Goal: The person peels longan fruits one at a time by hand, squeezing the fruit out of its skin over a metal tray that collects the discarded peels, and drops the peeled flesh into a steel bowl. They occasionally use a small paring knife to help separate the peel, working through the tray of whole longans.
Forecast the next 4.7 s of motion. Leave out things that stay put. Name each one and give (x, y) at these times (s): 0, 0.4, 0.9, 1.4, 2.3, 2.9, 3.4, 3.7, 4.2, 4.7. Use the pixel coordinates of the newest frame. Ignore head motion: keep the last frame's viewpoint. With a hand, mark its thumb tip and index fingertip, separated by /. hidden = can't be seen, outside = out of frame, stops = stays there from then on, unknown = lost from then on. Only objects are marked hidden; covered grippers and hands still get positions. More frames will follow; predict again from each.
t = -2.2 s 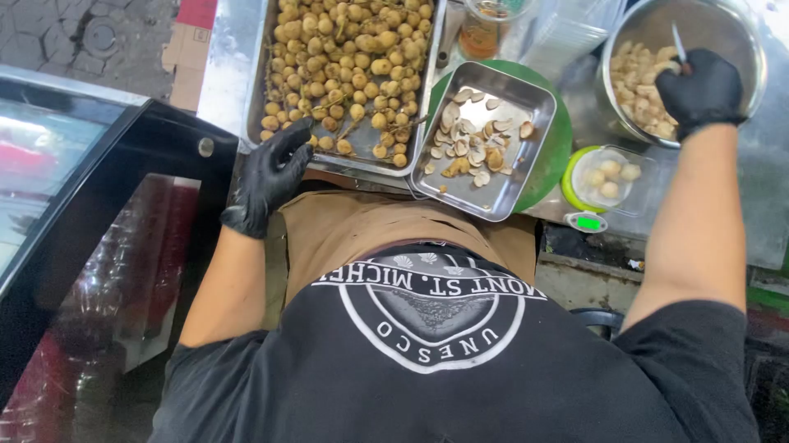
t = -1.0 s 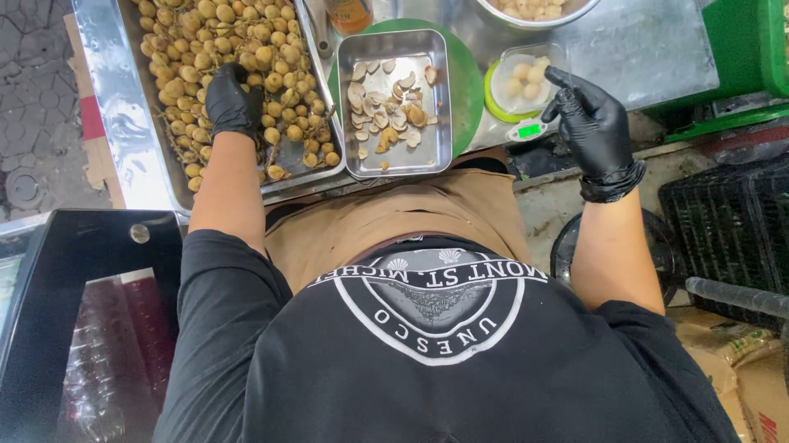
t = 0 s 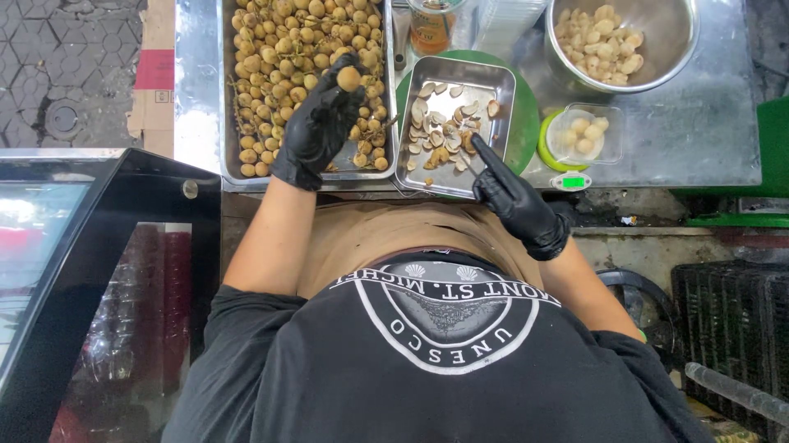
small paring knife: (472, 166) (436, 146) (450, 139) hidden hidden (456, 152) (467, 181) (474, 173) (492, 150) (488, 133)
longan fruit: (349, 79) (410, 124) (434, 134) (420, 136) (421, 141) (433, 147) (427, 130) (428, 133) (432, 142) (419, 140)
left hand: (335, 91)/(345, 58) (406, 134)/(412, 103) (429, 147)/(432, 116) (414, 135)/(433, 111) (427, 162)/(429, 121) (439, 165)/(436, 128) (415, 135)/(437, 113) (413, 132)/(440, 115) (442, 157)/(449, 120) (424, 161)/(431, 119)
right hand: (482, 185)/(475, 142) (440, 162)/(435, 117) (453, 153)/(449, 126) (470, 143)/(461, 125) (446, 185)/(428, 155) (451, 158)/(454, 141) (463, 146)/(461, 140) (471, 144)/(470, 140) (470, 147)/(470, 145) (478, 139)/(480, 133)

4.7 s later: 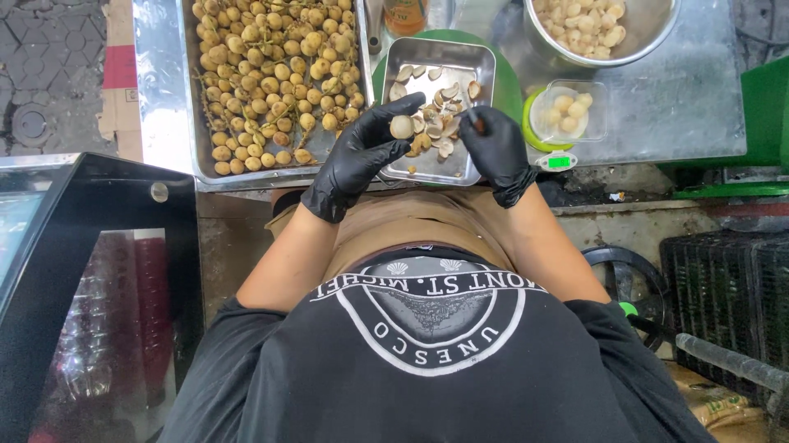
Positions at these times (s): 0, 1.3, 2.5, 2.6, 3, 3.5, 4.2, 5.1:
small paring knife: (473, 117) (457, 127) (436, 128) (438, 129) (446, 128) (462, 154) (567, 180) (443, 185)
longan fruit: (402, 127) (418, 123) (408, 135) (408, 137) (409, 134) (404, 121) (518, 112) hidden
left hand: (407, 148)/(413, 103) (422, 133)/(427, 96) (408, 144)/(401, 84) (407, 144)/(402, 84) (410, 141)/(414, 90) (404, 124)/(407, 90) (524, 117)/(539, 82) (313, 133)/(315, 104)
right hand: (463, 123)/(465, 117) (437, 127)/(435, 127) (423, 142)/(419, 119) (423, 138)/(423, 126) (428, 136)/(424, 125) (446, 120)/(446, 115) (557, 175)/(572, 144) (427, 148)/(421, 116)

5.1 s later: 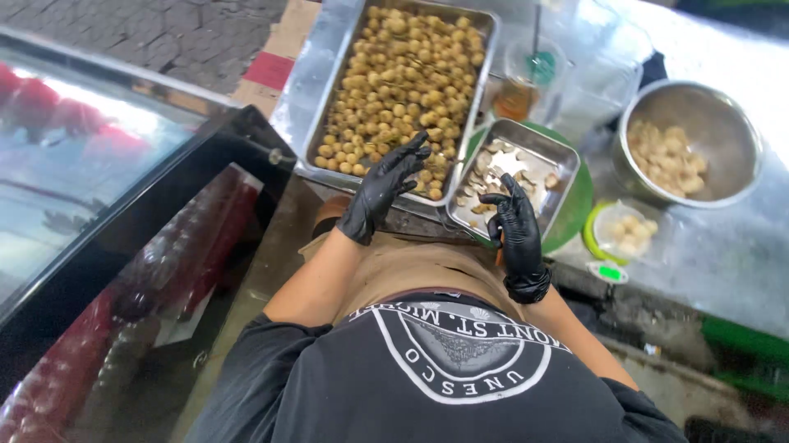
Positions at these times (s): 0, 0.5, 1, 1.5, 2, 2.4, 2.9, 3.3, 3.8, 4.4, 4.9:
small paring knife: (502, 240) (389, 204) (364, 226) (419, 214) (511, 235) (512, 246) (510, 243) (518, 252) (501, 200) (498, 198) (509, 184)
longan fruit: hidden hidden hidden hidden hidden hidden hidden (396, 89) (482, 156) (492, 174) (495, 183)
left hand: (414, 157)/(422, 137) (295, 207)/(295, 177) (264, 246)/(252, 208) (333, 187)/(330, 147) (376, 161)/(341, 100) (372, 128)/(357, 95) (373, 99)/(377, 93) (390, 92)/(397, 82) (470, 155)/(491, 136) (486, 186)/(505, 158) (488, 187)/(508, 169)
right hand: (501, 204)/(503, 177) (375, 184)/(367, 157) (337, 207)/(316, 179) (416, 189)/(413, 154) (544, 228)/(536, 188) (539, 239)/(536, 203) (532, 233)/(535, 201) (544, 241)/(544, 208) (495, 206)/(514, 171) (493, 215)/(510, 178) (505, 207)/(507, 189)

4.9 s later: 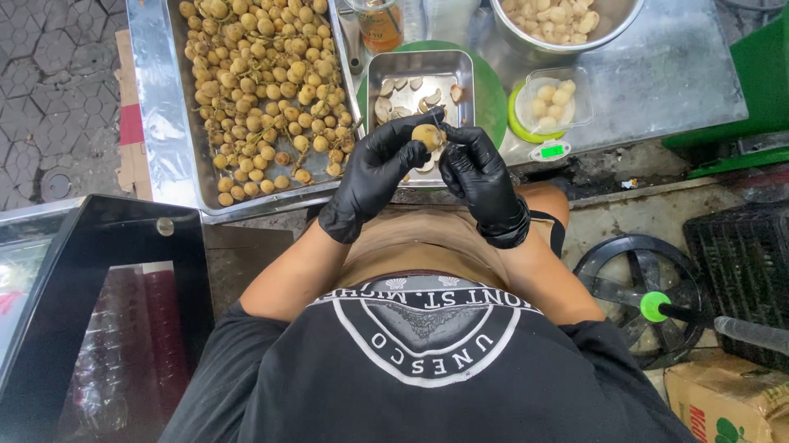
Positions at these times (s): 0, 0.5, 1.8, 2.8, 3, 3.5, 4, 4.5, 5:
small paring knife: (441, 130) (426, 134) hidden (430, 143) (446, 131) (437, 125) (428, 128) (440, 133) (446, 132)
longan fruit: (427, 138) (396, 124) (392, 122) (403, 128) (402, 128) (386, 117) (396, 125) (421, 135) (409, 133)
left hand: (421, 146)/(432, 117) (400, 140)/(403, 102) (397, 138)/(396, 99) (406, 145)/(404, 103) (407, 144)/(403, 106) (377, 128)/(385, 95) (397, 143)/(398, 105) (402, 136)/(414, 115) (406, 137)/(417, 113)
right hand: (449, 155)/(442, 136) (433, 152)/(427, 118) (435, 163)/(414, 124) (419, 141)/(419, 121) (420, 132)/(423, 122) (433, 132)/(434, 122) (413, 128)/(414, 116) (431, 133)/(419, 133) (429, 129)/(429, 129)

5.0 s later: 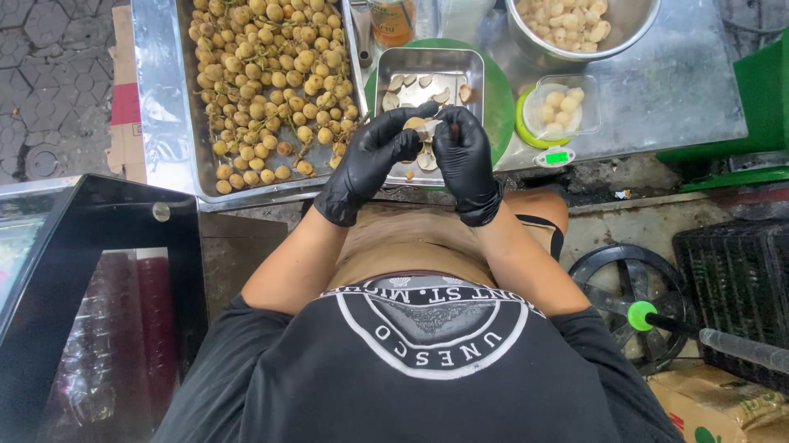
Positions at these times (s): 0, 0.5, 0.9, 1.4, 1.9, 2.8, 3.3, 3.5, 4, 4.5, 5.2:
small paring knife: (454, 129) (477, 137) (453, 129) (457, 127) (452, 129) (458, 129) (477, 129) (504, 143) (464, 132) (395, 129) (362, 129)
longan fruit: (417, 128) (385, 110) (408, 114) (417, 126) (416, 120) (423, 129) (452, 137) (466, 140) (436, 124) (350, 135) (321, 145)
left hand: (415, 132)/(426, 109) (373, 111)/(400, 90) (407, 119)/(415, 92) (413, 131)/(426, 103) (420, 130)/(429, 101) (429, 148)/(436, 103) (451, 153)/(466, 116) (462, 148)/(480, 132) (447, 133)/(455, 112) (342, 144)/(356, 118) (316, 146)/(325, 120)
right hand: (437, 126)/(437, 126) (475, 113)/(472, 115) (431, 126)/(431, 107) (435, 126)/(437, 126) (431, 133)/(432, 131) (440, 135)/(439, 120) (461, 143)/(472, 138) (479, 147)/(481, 147) (447, 148)/(453, 136) (378, 133)/(372, 131) (347, 137)/(342, 132)

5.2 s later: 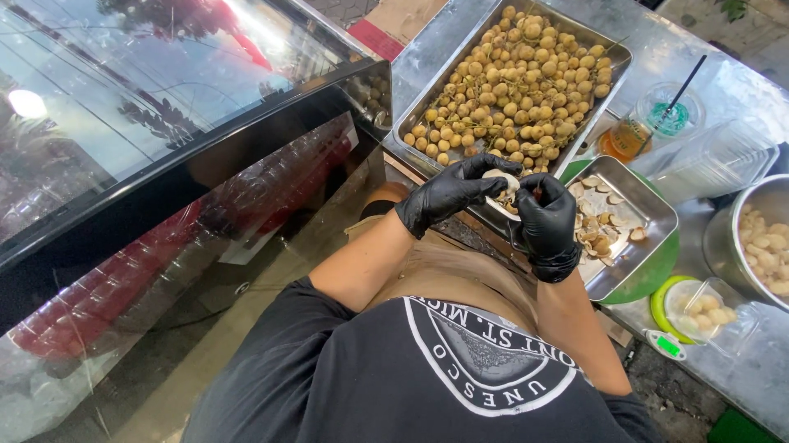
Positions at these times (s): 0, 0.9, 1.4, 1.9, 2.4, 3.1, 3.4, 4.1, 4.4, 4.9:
small paring knife: (538, 197) (586, 233) (607, 210) (590, 216) (580, 221) (578, 222) (597, 222) (641, 226) (635, 239) (620, 194)
longan fruit: (498, 182) (550, 192) (544, 181) (558, 193) (553, 192) (553, 200) (571, 198) (536, 168) (545, 150) (572, 137)
left hand: (500, 181)/(517, 169) (541, 180)/(574, 177) (541, 182)/(558, 169) (554, 198)/(568, 183) (552, 195)/(561, 184) (554, 210)/(561, 186) (558, 200)/(578, 184) (541, 172)/(564, 158) (536, 144)/(564, 133) (515, 108)/(575, 113)
right hand: (521, 193)/(520, 187) (590, 220)/(591, 212) (596, 215)/(604, 217) (564, 205)/(572, 191) (551, 215)/(560, 195) (567, 215)/(566, 204) (591, 205)/(585, 215) (624, 218)/(623, 223) (623, 240)/(629, 220) (585, 181)/(609, 154)

